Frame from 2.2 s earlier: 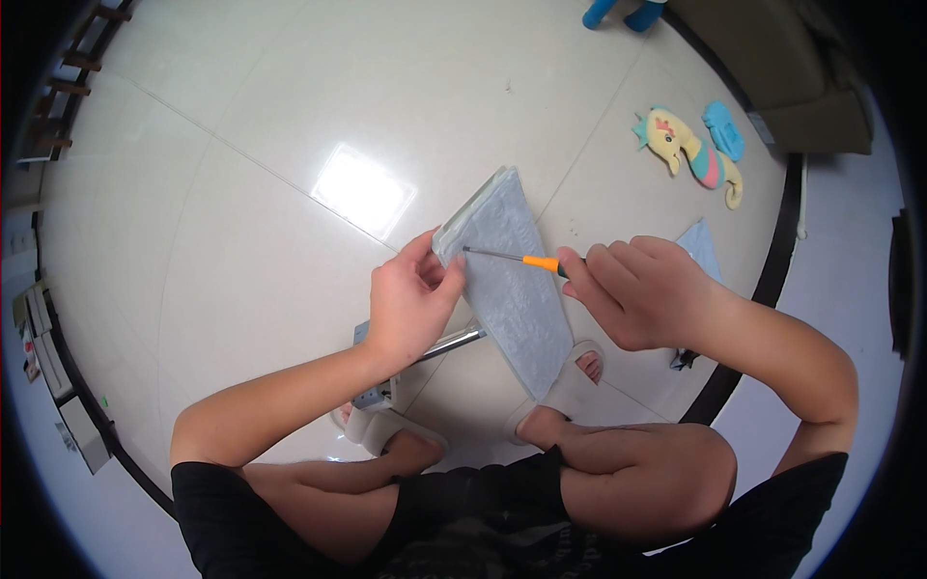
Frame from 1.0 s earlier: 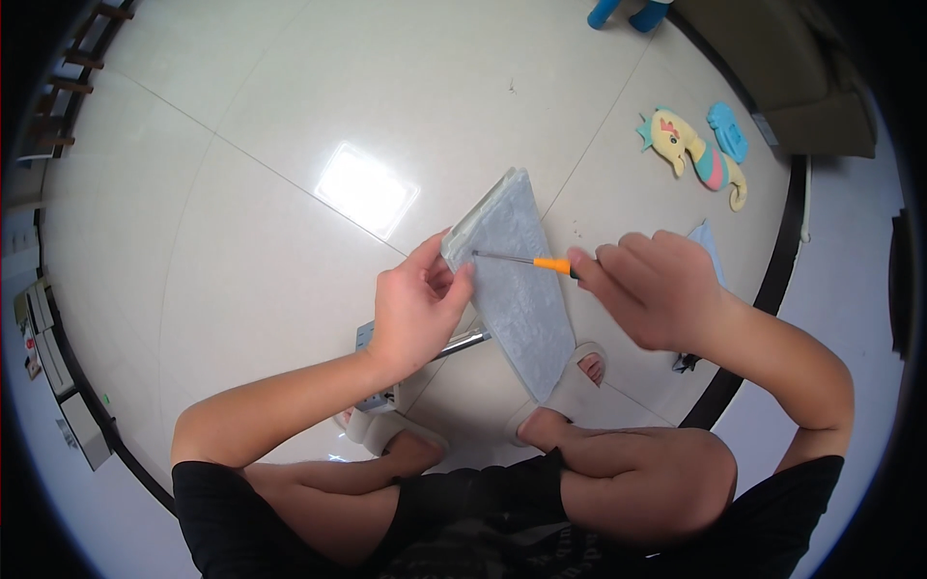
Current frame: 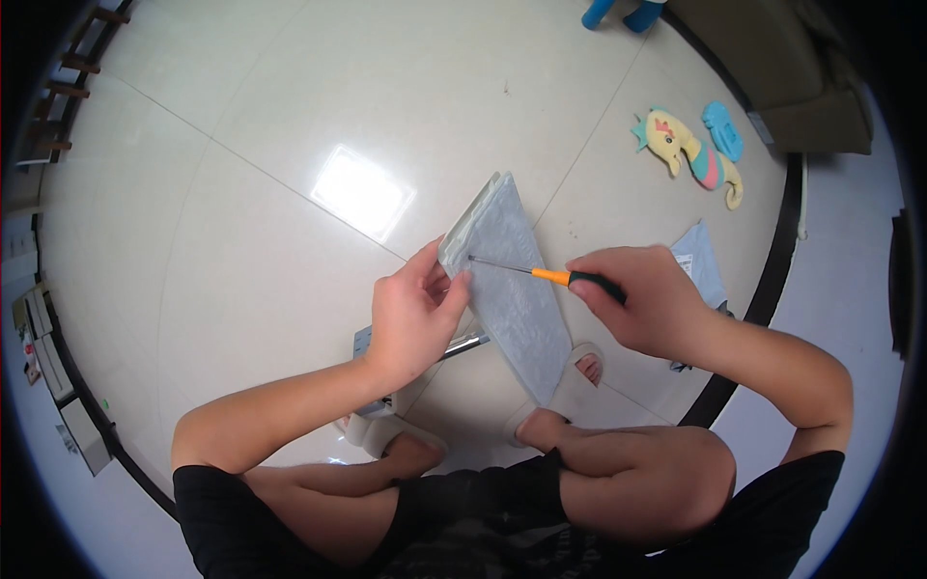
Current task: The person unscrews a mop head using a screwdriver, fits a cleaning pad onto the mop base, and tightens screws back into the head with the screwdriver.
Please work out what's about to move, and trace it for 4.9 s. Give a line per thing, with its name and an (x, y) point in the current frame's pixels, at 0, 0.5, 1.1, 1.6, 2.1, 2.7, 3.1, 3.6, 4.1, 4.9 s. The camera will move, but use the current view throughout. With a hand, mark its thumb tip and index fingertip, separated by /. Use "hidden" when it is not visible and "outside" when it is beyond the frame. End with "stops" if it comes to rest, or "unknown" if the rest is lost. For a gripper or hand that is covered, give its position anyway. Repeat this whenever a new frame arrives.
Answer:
orange and green screwdriver: (553, 275) (552, 277) (554, 268) (553, 255) (544, 268) (546, 267) (543, 262) (551, 264) (549, 262) (549, 284)
left hand: (465, 275)/(456, 241) (471, 276)/(464, 238) (468, 270)/(459, 234) (465, 269)/(458, 233) (462, 267)/(456, 234) (464, 264)/(457, 231) (461, 265)/(456, 231) (464, 264)/(460, 232) (462, 262)/(457, 231) (465, 237)/(461, 240)
right hand: (582, 288)/(576, 272) (599, 296)/(606, 286) (593, 289)/(585, 269) (590, 268)/(580, 246) (594, 300)/(579, 273) (593, 303)/(585, 286) (589, 287)/(587, 276) (592, 288)/(584, 270) (602, 285)/(587, 273) (593, 319)/(581, 299)

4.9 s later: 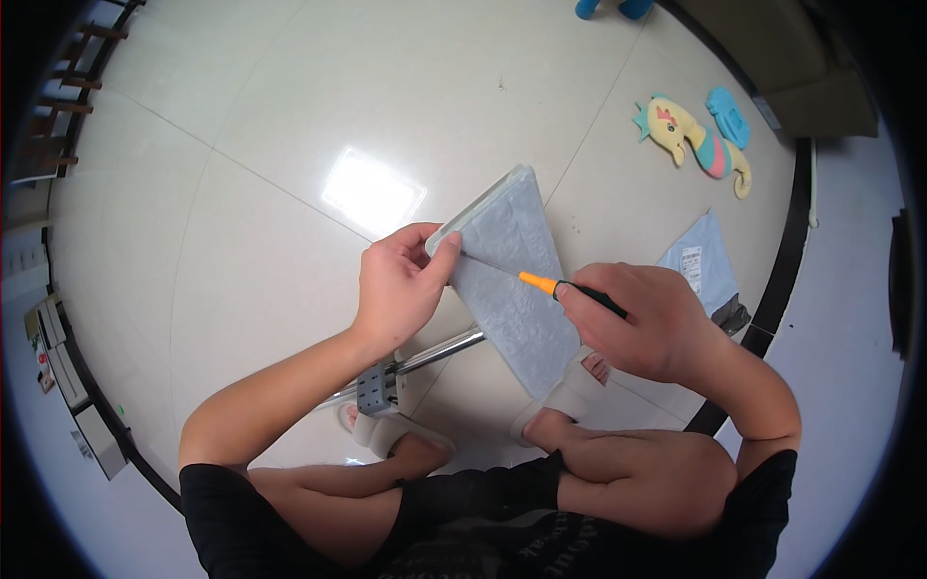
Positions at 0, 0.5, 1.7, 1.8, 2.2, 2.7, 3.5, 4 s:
orange and green screwdriver: (542, 284) (564, 281) (536, 300) (554, 295) (634, 191) (623, 213) (572, 207) (566, 212)
gray cleaning pad: (516, 287) (522, 291) (511, 280) (514, 281) (508, 281) (502, 282) stops
small screw: (461, 253) (479, 271) (459, 269) hidden hidden hidden hidden hidden
left hand: (458, 237)/(456, 239) (469, 255)/(464, 245) (456, 250)/(456, 244) (454, 248)/(456, 244) (443, 238)/(447, 232) (425, 258)/(436, 226) (455, 219)/(433, 249) (443, 210)/(423, 234)
right hand: (590, 320)/(575, 299) (616, 308)/(596, 278) (585, 338)/(578, 312) (607, 319)/(600, 291) (656, 206)/(633, 196) (616, 227)/(617, 237) (572, 218)/(577, 211) (569, 222)/(572, 215)

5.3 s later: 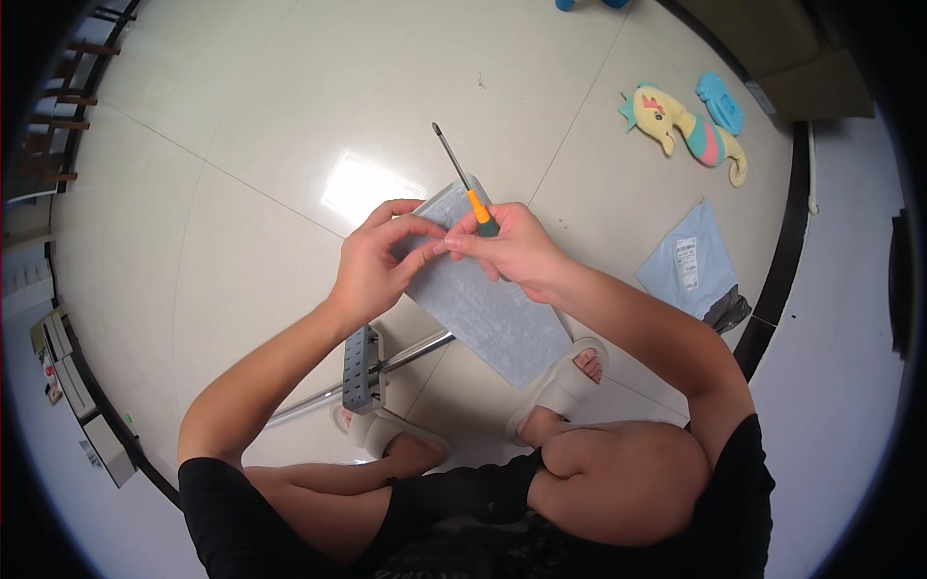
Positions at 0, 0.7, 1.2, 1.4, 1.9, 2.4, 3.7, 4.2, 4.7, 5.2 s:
orange and green screwdriver: (477, 206) (501, 242) (516, 257) (516, 259) (516, 262) (519, 255) (558, 266) (579, 254) (584, 261) (563, 258)
small screw: (445, 240) (434, 238) (434, 235) (433, 239) (432, 244) (433, 241) (465, 258) (493, 236) (496, 248) (475, 233)
left hand: (439, 248)/(435, 238) (429, 246)/(429, 243) (420, 239)/(423, 240) (421, 239)/(424, 240) (423, 245)/(424, 244) (423, 245)/(425, 244) (446, 238)/(425, 228) (429, 248)/(443, 230) (439, 236)/(425, 224) (452, 223)/(439, 225)
right hand: (449, 238)/(456, 241) (508, 266)/(502, 243) (535, 276)/(528, 256) (534, 278)/(528, 258) (535, 279)/(529, 259) (541, 273)/(530, 254) (579, 278)/(572, 260) (593, 269)/(588, 247) (602, 274)/(595, 253) (594, 279)/(583, 259)

